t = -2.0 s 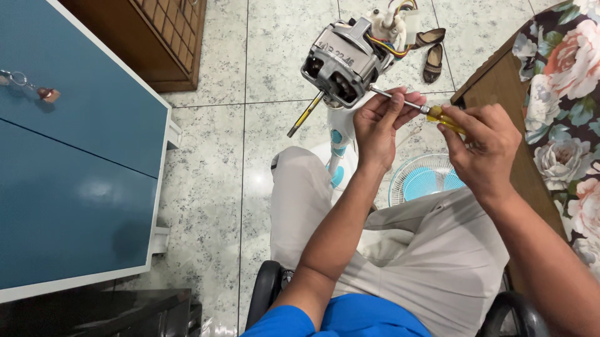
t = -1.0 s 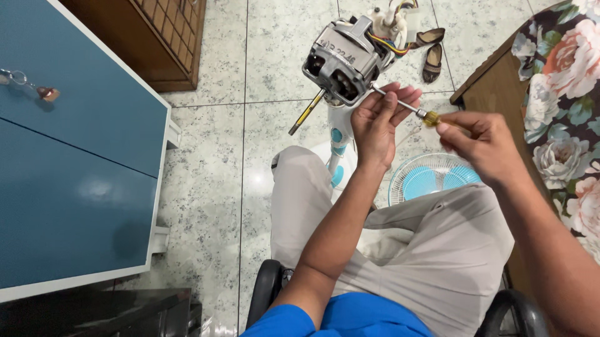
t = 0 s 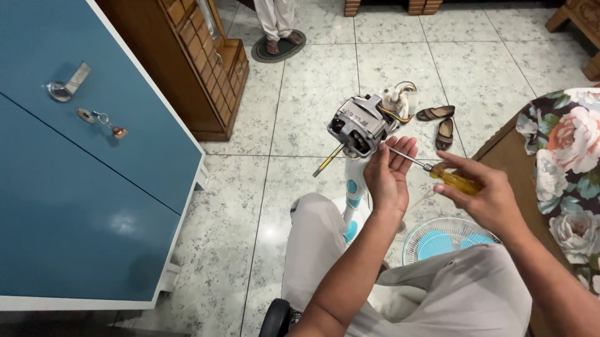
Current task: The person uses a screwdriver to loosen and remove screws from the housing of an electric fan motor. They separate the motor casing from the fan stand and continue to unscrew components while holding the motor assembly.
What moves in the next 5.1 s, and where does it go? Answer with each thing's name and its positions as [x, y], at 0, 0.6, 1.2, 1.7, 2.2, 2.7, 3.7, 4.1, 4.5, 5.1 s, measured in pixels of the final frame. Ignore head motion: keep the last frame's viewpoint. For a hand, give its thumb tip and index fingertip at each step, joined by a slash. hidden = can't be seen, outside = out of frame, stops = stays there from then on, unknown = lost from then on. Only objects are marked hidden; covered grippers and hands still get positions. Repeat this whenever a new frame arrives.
yellow-handled screwdriver: [433, 170] [431, 172] [430, 172] [430, 170] [425, 175] [453, 174] [437, 174] [418, 179] [416, 186] [443, 182]
metal fan motor assembly: [360, 125] [360, 125] [360, 125] [360, 125] [360, 125] [360, 125] [360, 191] [364, 204] [383, 218] [373, 217]
left hand: [381, 145]/[394, 141] [381, 146]/[394, 142] [381, 146]/[393, 143] [380, 146]/[394, 143] [383, 153]/[400, 151] [373, 173]/[378, 167] [353, 147]/[356, 139] [358, 158]/[355, 148] [372, 172]/[364, 160] [369, 170]/[362, 151]
right hand: [443, 183]/[442, 159] [436, 188]/[436, 166] [435, 184]/[438, 165] [438, 181]/[441, 177] [430, 185]/[432, 171] [448, 186]/[450, 177] [415, 177]/[424, 183] [398, 186]/[399, 183] [398, 197]/[396, 193] [416, 186]/[413, 181]

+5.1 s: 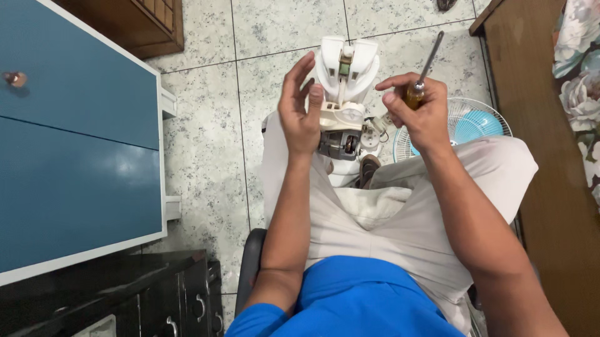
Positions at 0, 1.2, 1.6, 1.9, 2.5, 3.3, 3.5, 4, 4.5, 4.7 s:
yellow-handled screwdriver: [419, 84] [417, 92] [440, 86] [420, 106] [392, 124] [399, 128] [399, 129] [395, 127] stops
left hand: [319, 86]/[311, 58] [346, 77]/[333, 53] [312, 74]/[308, 59] [308, 105]/[315, 98] [322, 136]/[323, 112] [320, 139]/[320, 127] [321, 139]/[317, 130] [337, 152]/[316, 136] [292, 125]/[287, 125] [284, 110]/[271, 111]
right hand: [384, 95]/[381, 88] [371, 102]/[378, 64] [394, 97]/[397, 92] [385, 120]/[386, 114] [366, 154]/[367, 125] [372, 154]/[373, 130] [372, 154]/[373, 130] [370, 154]/[371, 130] stops

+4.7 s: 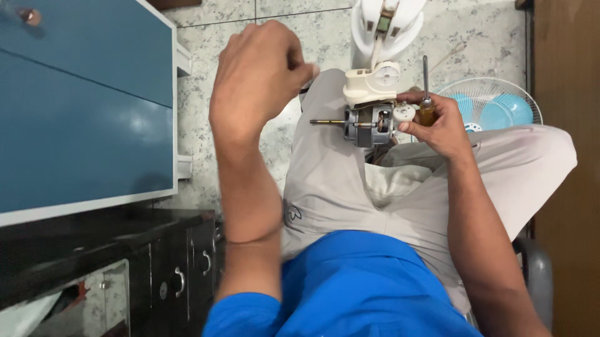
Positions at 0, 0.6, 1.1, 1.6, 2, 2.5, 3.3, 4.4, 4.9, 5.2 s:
yellow-handled screwdriver: [427, 98] [427, 99] [436, 103] [435, 106] [434, 104] [432, 109] [447, 121] [448, 112] [463, 76] [427, 78]
metal fan motor assembly: [369, 124] [373, 125] [380, 134] [387, 144] [402, 146] [402, 152] [382, 145] [327, 119] stops
left hand: [308, 74]/[292, 74] [330, 135]/[324, 126] [332, 152]/[330, 152] [352, 178]/[343, 169] [388, 193]/[373, 167] [378, 203]/[363, 126] [373, 169]/[363, 121] [307, 129]/[316, 106] [311, 120]/[318, 100] [310, 124]/[321, 103]
right hand: [397, 127]/[400, 98] [399, 118]/[404, 98] [410, 114]/[407, 109] [425, 115]/[409, 117] [426, 112]/[402, 122] [424, 115]/[400, 126] [415, 132]/[406, 129] [443, 139]/[446, 96] [477, 85]/[491, 59] [441, 67]/[467, 40]

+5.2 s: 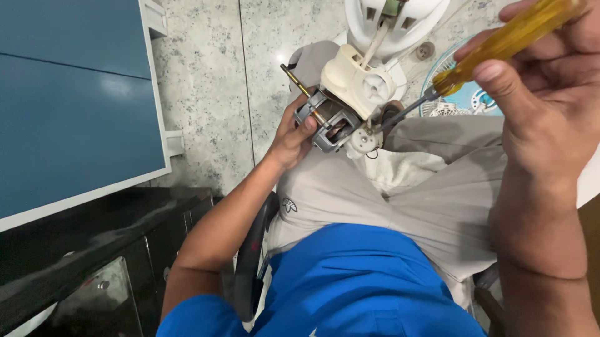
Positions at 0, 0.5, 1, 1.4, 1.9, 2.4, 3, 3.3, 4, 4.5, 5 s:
yellow-handled screwdriver: [455, 79] [445, 81] [440, 91] [432, 113] [436, 99] [433, 104] [439, 100] [439, 109] [432, 108] stops
left hand: [309, 121]/[321, 89] [309, 121]/[317, 90] [309, 121]/[314, 89] [309, 119]/[321, 92] [311, 122]/[328, 91] [303, 119]/[309, 85] [305, 119]/[307, 87] [305, 123]/[317, 85] stops
right hand: [476, 66]/[513, 28] [463, 69]/[504, 34] [450, 91]/[493, 54] [451, 118]/[473, 74] [451, 94]/[481, 38] [475, 115]/[496, 86] [493, 105]/[504, 82] [474, 106]/[481, 85] [491, 98]/[474, 77] [473, 106]/[483, 72] [450, 111]/[476, 71]

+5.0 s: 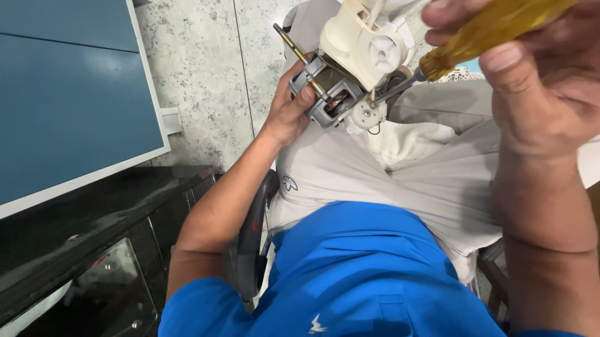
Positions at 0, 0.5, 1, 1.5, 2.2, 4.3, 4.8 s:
yellow-handled screwdriver: [441, 62] [443, 66] [441, 64] [447, 63] [503, 37] hidden [434, 106]
metal fan motor assembly: [327, 91] [328, 90] [327, 89] [329, 89] [327, 89] [291, 100] [321, 94]
left hand: [306, 92]/[318, 55] [306, 92]/[312, 57] [305, 92]/[316, 54] [306, 90]/[315, 54] [305, 93]/[315, 56] [270, 100]/[293, 70] [301, 97]/[317, 62]
right hand: [463, 63]/[497, 12] [466, 68]/[500, 9] [446, 74]/[487, 15] [481, 61]/[493, 4] [507, 78]/[491, 57] outside [412, 121]/[410, 108]

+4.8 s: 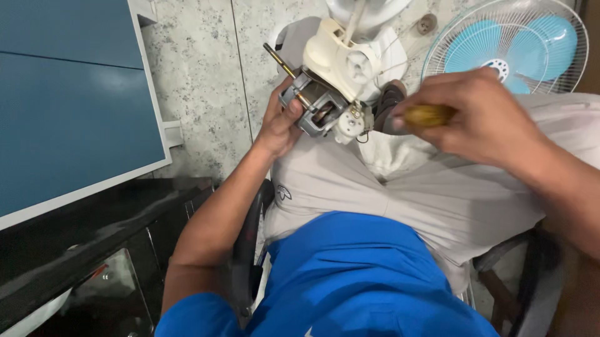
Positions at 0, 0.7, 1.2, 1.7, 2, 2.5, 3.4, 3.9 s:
yellow-handled screwdriver: [422, 116] [373, 135] [427, 77] [392, 101] [387, 95] [392, 89] [388, 123] [377, 129]
left hand: [294, 105]/[311, 71] [302, 111]/[314, 78] [296, 110]/[307, 78] [297, 110]/[313, 76] [298, 108]/[311, 75] [300, 109]/[311, 77] [284, 97]/[322, 84] [285, 94]/[324, 83]
right hand: [400, 130]/[399, 118] [378, 143]/[349, 125] [400, 84]/[412, 82] [364, 123]/[361, 113] [361, 113]/[362, 109] [365, 101]/[364, 94] [352, 141]/[355, 120] [344, 154]/[350, 113]

